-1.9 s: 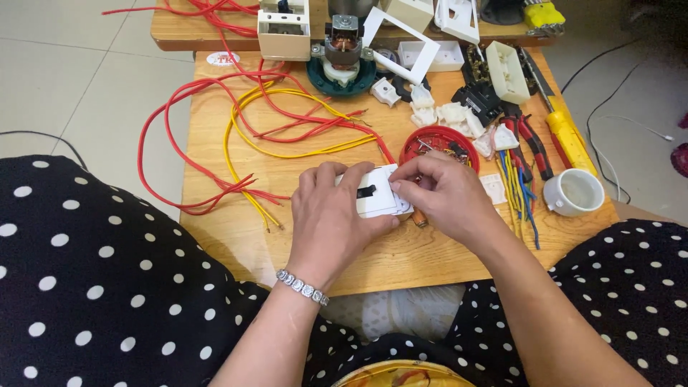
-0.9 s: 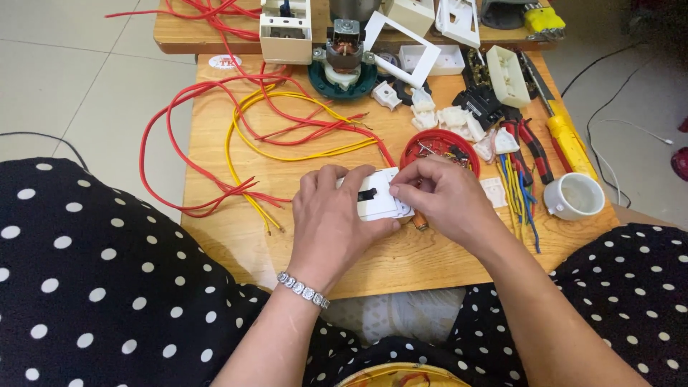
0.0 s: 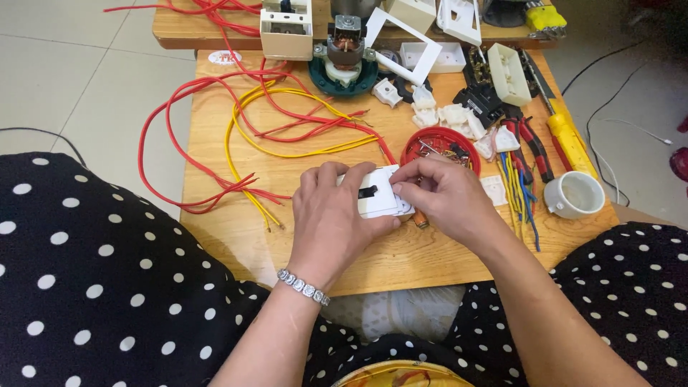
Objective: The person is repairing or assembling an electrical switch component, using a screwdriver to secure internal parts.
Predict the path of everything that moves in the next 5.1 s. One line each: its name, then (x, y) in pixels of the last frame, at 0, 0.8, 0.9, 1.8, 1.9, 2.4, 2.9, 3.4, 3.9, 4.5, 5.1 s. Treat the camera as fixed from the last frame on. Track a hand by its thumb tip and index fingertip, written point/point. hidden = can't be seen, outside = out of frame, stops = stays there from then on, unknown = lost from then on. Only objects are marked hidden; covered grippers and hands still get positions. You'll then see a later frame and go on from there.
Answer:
left hand: (399, 221)/(368, 169) (396, 221)/(368, 167) (396, 222)/(368, 167) (398, 222)/(365, 166) (399, 222)/(364, 167) (394, 226)/(364, 168) (397, 225)/(362, 167) (396, 223)/(362, 167) (397, 223)/(364, 166) (394, 222)/(361, 166) (396, 204)/(354, 149)
right hand: (400, 194)/(395, 185) (397, 191)/(397, 179) (400, 193)/(396, 184) (398, 193)/(393, 181) (397, 195)/(395, 183) (398, 195)/(394, 181) (397, 194)/(396, 184) (397, 195)/(393, 184) (398, 192)/(396, 181) (410, 198)/(421, 230) (400, 182)/(383, 181)

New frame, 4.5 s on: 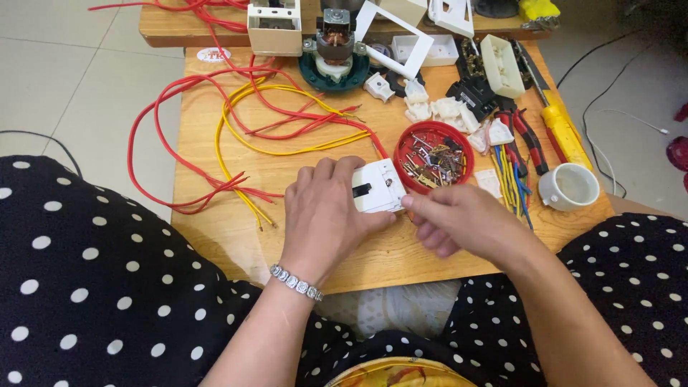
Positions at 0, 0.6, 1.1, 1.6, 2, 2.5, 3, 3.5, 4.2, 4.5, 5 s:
white switch box with black toggle: (361, 190) (362, 178) (372, 190) (365, 168) (366, 168) (365, 177) (366, 179) (364, 185) (370, 178) (374, 174) (377, 173)
left hand: (391, 218)/(358, 162) (393, 200)/(350, 145) (368, 142)/(366, 171) (346, 141)/(351, 159) (350, 139)/(349, 158) (346, 147)/(363, 162) (368, 154)/(360, 162) (369, 155)/(357, 156) (380, 151)/(369, 161) (378, 169)/(373, 164) (380, 169)/(376, 161)
right hand: (407, 195)/(419, 227) (396, 178)/(380, 177) (398, 164)/(387, 171) (378, 170)/(367, 175) (380, 172)/(371, 174) (379, 182)/(372, 174) (379, 183)/(368, 171) (377, 191)/(366, 174) (381, 183)/(371, 165) (385, 178)/(375, 160) (387, 177)/(376, 158)

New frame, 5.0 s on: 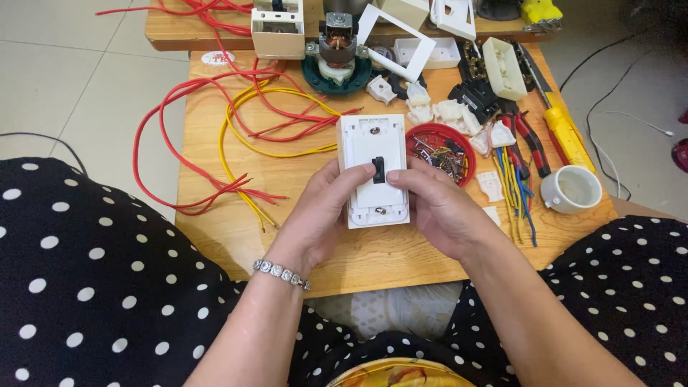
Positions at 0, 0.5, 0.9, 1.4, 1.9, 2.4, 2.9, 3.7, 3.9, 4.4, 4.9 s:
white switch box with black toggle: (375, 171) (374, 171) (374, 172) (370, 175) (366, 180) (363, 180) (363, 179) (332, 159) (330, 148) (337, 150) (336, 146)
orange tester screwdriver: hidden hidden hidden hidden hidden hidden hidden (397, 196) (411, 198) (418, 175) (414, 177)
left hand: (378, 166)/(375, 158) (377, 168)/(374, 159) (377, 168)/(374, 160) (371, 155)/(366, 152) (370, 153)/(361, 155) (369, 154)/(359, 154) (368, 155)/(356, 154) (355, 150)/(323, 140) (354, 151)/(317, 137) (360, 156)/(322, 134) (360, 157)/(321, 132)
right hand: (385, 174)/(375, 156) (384, 175)/(375, 157) (385, 177)/(376, 160) (383, 180)/(373, 160) (377, 185)/(367, 165) (376, 185)/(367, 166) (373, 185)/(364, 164) (404, 220)/(404, 192) (430, 210)/(415, 205) (424, 197)/(417, 178) (422, 202)/(417, 183)

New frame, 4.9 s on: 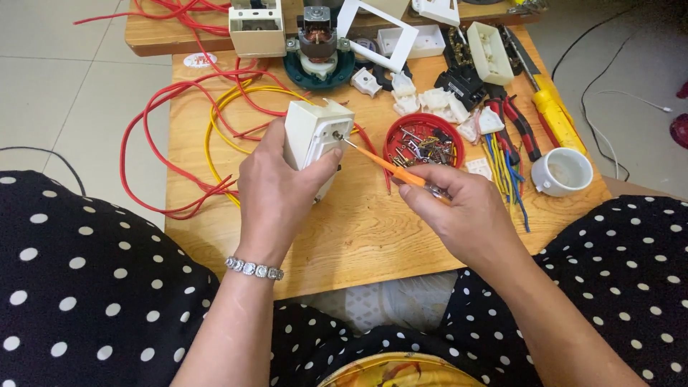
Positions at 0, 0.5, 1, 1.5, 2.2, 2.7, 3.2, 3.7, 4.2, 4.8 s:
white switch box with black toggle: (318, 145) (319, 141) (324, 141) (328, 143) stops
right hand: (407, 197)/(402, 178) (408, 197)/(402, 184) (418, 186)/(403, 186) (409, 186)/(401, 200) (385, 200)/(397, 178) (395, 197)/(402, 183) (407, 180)/(401, 188) (406, 178)/(396, 194) (384, 194)/(398, 175) (399, 186)/(397, 190)

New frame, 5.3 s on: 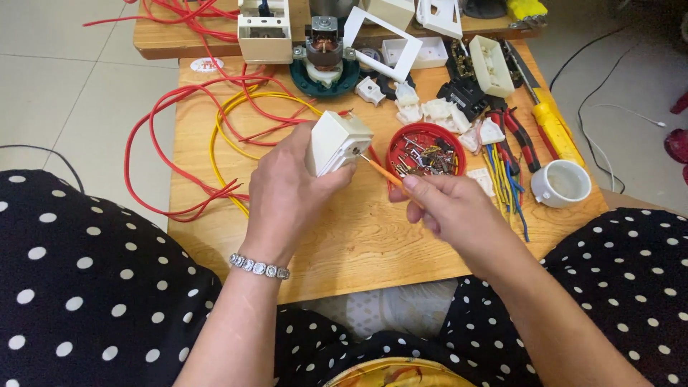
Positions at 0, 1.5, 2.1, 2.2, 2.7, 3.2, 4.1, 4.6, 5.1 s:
orange tester screwdriver: (402, 186) (406, 197) (407, 203) (392, 187) (402, 191) (402, 196) (403, 200) (404, 195) (398, 198)
left hand: (353, 169)/(323, 134) (354, 171)/(324, 138) (356, 173)/(327, 139) (355, 173)/(326, 141) (356, 176)/(327, 141) (353, 173)/(325, 139) (353, 174)/(325, 149) stops
right hand: (411, 179)/(395, 201) (410, 180)/(391, 192) (402, 179)/(381, 193) (388, 194)/(391, 181) (391, 205)/(398, 183) (405, 177)/(397, 186) (405, 176)/(391, 194) (407, 174)/(397, 189) (403, 183)/(392, 198)

